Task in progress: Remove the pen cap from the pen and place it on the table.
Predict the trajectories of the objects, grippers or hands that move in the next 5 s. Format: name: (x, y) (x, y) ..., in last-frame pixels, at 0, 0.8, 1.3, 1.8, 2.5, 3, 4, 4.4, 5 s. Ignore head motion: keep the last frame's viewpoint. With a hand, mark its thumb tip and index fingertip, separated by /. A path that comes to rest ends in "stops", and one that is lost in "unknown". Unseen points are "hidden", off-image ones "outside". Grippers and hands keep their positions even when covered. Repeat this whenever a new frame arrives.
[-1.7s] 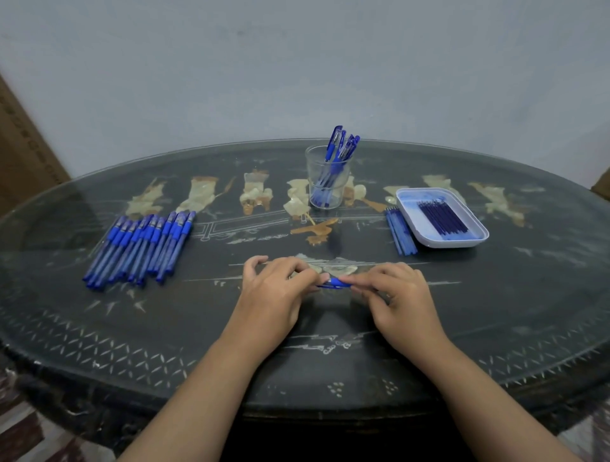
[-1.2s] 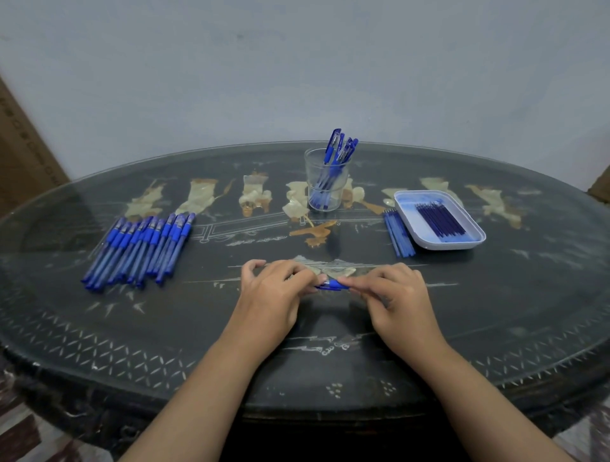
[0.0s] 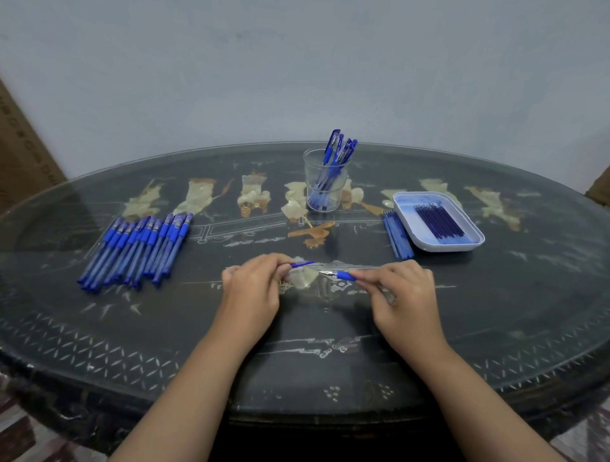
blue-grip pen barrel: (364, 278) (355, 261) (346, 256) (344, 254) (346, 254) (346, 254) (350, 251) (351, 249) (342, 243)
clear pen cap with blue clip: (296, 265) (290, 249) (290, 242) (291, 233) stops
silver pen tip cone: (326, 273) (319, 254) (314, 255) (311, 252) (311, 253) (312, 252) (283, 256) hidden hidden
left hand: (284, 265)/(294, 264) (290, 255)/(292, 243) (311, 259)/(313, 251) (316, 253)/(312, 243) (317, 256)/(317, 247) (313, 254)/(315, 252) (283, 262)/(287, 257) (293, 263)/(291, 249) (341, 283)/(332, 253)
right hand: (362, 284)/(352, 276) (346, 265)/(337, 257) (342, 260)/(330, 251) (343, 258)/(332, 248) (342, 258)/(332, 248) (343, 258)/(332, 248) (348, 255)/(337, 244) (350, 253)/(338, 238) (345, 236)/(350, 227)

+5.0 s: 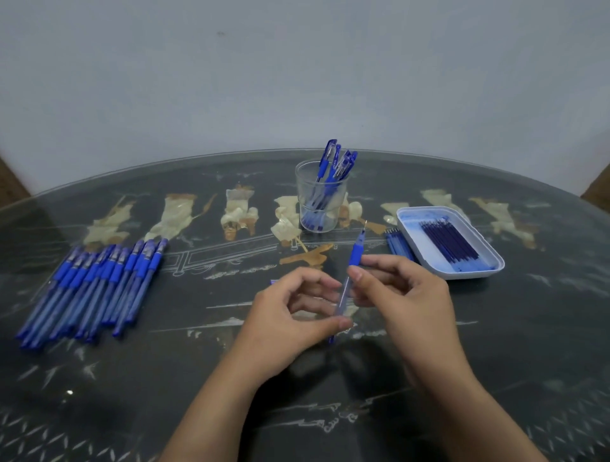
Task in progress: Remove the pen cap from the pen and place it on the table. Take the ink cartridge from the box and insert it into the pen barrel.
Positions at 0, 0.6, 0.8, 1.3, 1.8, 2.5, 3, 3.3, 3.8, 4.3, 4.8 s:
blue-grip pen barrel: (348, 283) (354, 295) (356, 295) (357, 295) (321, 264) (304, 259) stops
pale empty ink cartridge: hidden hidden hidden (382, 264) (430, 217) (397, 262) hidden hidden hidden hidden hidden
dark blue ink cartridge: hidden hidden hidden hidden hidden hidden hidden hidden hidden (436, 231) (415, 227)
left hand: (349, 333)/(336, 294) (341, 337)/(346, 302) (343, 337)/(349, 304) (339, 335)/(350, 304) (316, 303)/(317, 272) (305, 294)/(301, 266) (306, 297)/(302, 268) (305, 298)/(302, 269) (306, 297)/(301, 269) stops
right hand: (352, 275)/(357, 263) (387, 257)/(388, 234) (387, 260)/(398, 232) (391, 259)/(393, 241) (438, 191)/(450, 161) (385, 245)/(382, 238) (397, 243)/(383, 237) (397, 243)/(382, 233) (450, 253)/(433, 244) (449, 254)/(435, 247) (426, 238)/(417, 221)

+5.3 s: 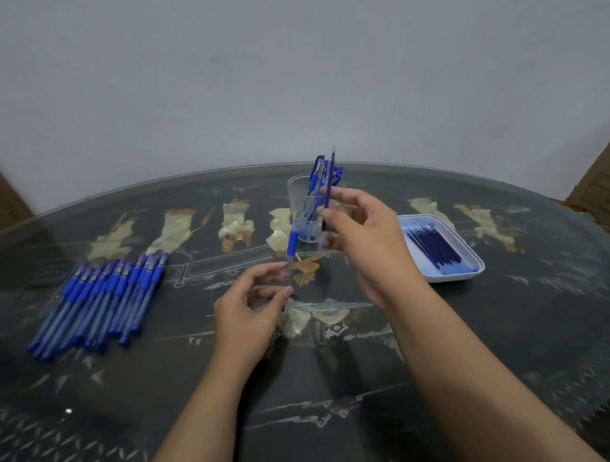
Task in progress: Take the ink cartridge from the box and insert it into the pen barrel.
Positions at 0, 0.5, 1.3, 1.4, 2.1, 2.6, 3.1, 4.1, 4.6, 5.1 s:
blue-grip pen barrel: (290, 264) (292, 266) (281, 264) (274, 261) (243, 280) (261, 288) (265, 289) (279, 284) stops
dark blue ink cartridge: (329, 188) (330, 174) (282, 252) (275, 253) (246, 269) hidden hidden hidden hidden hidden
left hand: (292, 295)/(287, 270) (289, 295)/(288, 271) (282, 292)/(277, 266) (278, 289)/(272, 264) (238, 307)/(243, 284) (243, 312)/(257, 290) (247, 311)/(262, 290) (261, 307)/(277, 285) stops
right hand: (322, 218)/(319, 195) (318, 196)/(322, 178) (288, 237)/(284, 228) (291, 241)/(287, 233) (281, 300)/(280, 299) (301, 257)/(299, 242) (301, 262)/(297, 244) (303, 255)/(301, 236) (294, 257)/(302, 251) (297, 258)/(297, 260)

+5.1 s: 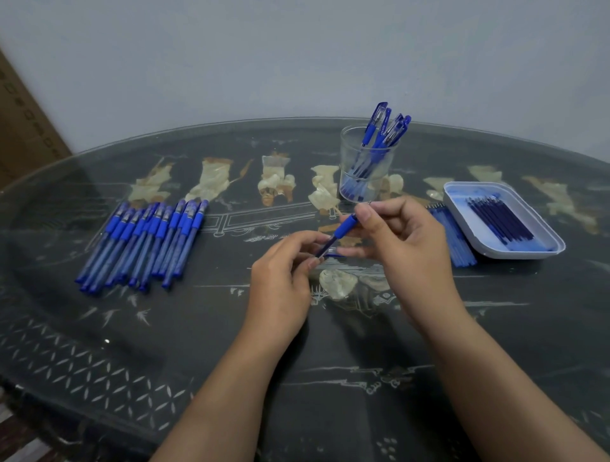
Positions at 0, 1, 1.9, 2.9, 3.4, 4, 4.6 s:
blue-grip pen barrel: (331, 242) (309, 229) (330, 238) (325, 239) (324, 237) (403, 92) (378, 113)
clear pen cap with blue clip: (333, 253) (334, 240) (362, 186) (351, 192) (348, 189) (459, 38) (412, 72)
silver pen tip cone: (363, 207) (321, 184) hidden hidden hidden hidden hidden
left hand: (308, 265)/(330, 242) (301, 258)/(313, 230) (311, 264)/(333, 228) (311, 264)/(332, 229) (311, 261)/(329, 225) (281, 258)/(281, 239) (280, 257)/(281, 239)
right hand: (361, 212)/(361, 215) (343, 247)/(334, 223) (355, 196)/(363, 170) (345, 205)/(351, 186) (340, 208)/(348, 175) (441, 61)/(479, 18) (402, 88)/(421, 58)

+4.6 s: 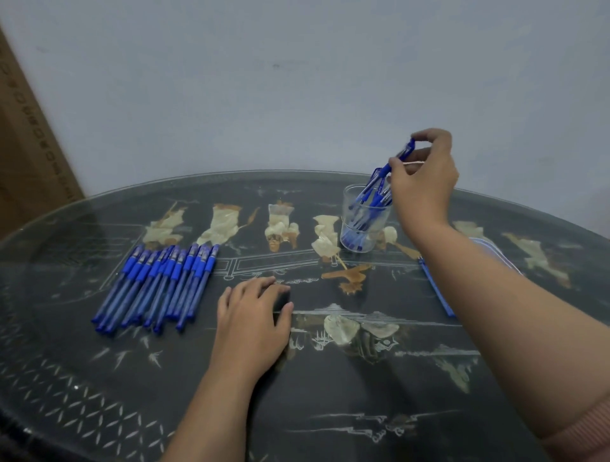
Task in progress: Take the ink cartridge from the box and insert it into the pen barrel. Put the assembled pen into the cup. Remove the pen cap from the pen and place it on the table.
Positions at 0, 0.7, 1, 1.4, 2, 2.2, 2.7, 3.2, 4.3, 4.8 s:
blue-grip pen barrel: (377, 180) (355, 211) (360, 211) hidden hidden hidden hidden hidden hidden hidden
clear pen cap with blue clip: (405, 151) (359, 182) (369, 186) hidden hidden hidden hidden hidden hidden hidden
blue-grip pen barrel: (202, 285) (202, 285) (202, 285) (202, 285) (203, 288) (202, 289) (227, 285) (313, 306) (394, 315) (394, 321)
clear pen cap with blue clip: (213, 253) (213, 253) (213, 253) (213, 253) (211, 253) (207, 254) (211, 261) (274, 283) (356, 311) (358, 315)
left hand: (289, 301)/(289, 284) (290, 299)/(290, 283) (284, 293)/(286, 275) (169, 297)/(171, 283) (160, 304)/(157, 279) (163, 305)/(160, 280) (165, 307)/(166, 285) (211, 298)/(212, 272) (362, 318)/(363, 308) (367, 320)/(361, 317)
right hand: (397, 162)/(412, 141) (359, 192)/(360, 174) (361, 196)/(366, 174) (266, 283)/(261, 281) (211, 277)/(213, 281) (212, 278)/(214, 282) (229, 287)/(219, 268) (315, 312)/(291, 296) (396, 321)/(380, 309) (387, 323)/(377, 309)

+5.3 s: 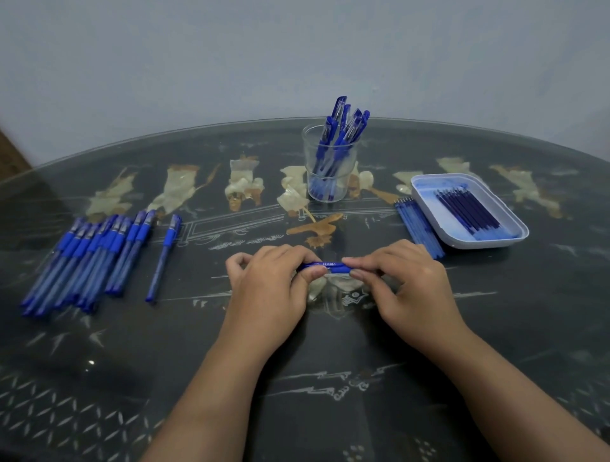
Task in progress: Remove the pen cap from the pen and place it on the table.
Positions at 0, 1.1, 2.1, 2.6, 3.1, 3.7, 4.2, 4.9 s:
blue-grip pen barrel: (362, 269) (369, 264) (370, 262) (371, 262) (375, 260) (376, 261) (377, 256) (373, 248)
silver pen tip cone: hidden (327, 264) (330, 261) (324, 262) (307, 248) (284, 263) (290, 265) hidden
left hand: (322, 263)/(321, 273) (334, 268)/(333, 264) (332, 258)/(334, 253) (338, 265)/(333, 251) (310, 256)/(316, 243) (283, 264)/(296, 255) (290, 263)/(294, 245) (381, 304)/(354, 266)
right hand: (355, 273)/(346, 262) (359, 271)/(353, 261) (359, 269)/(355, 260) (361, 268)/(354, 260) (365, 267)/(359, 260) (365, 268)/(360, 260) (370, 262)/(360, 246) (370, 233)/(377, 218)

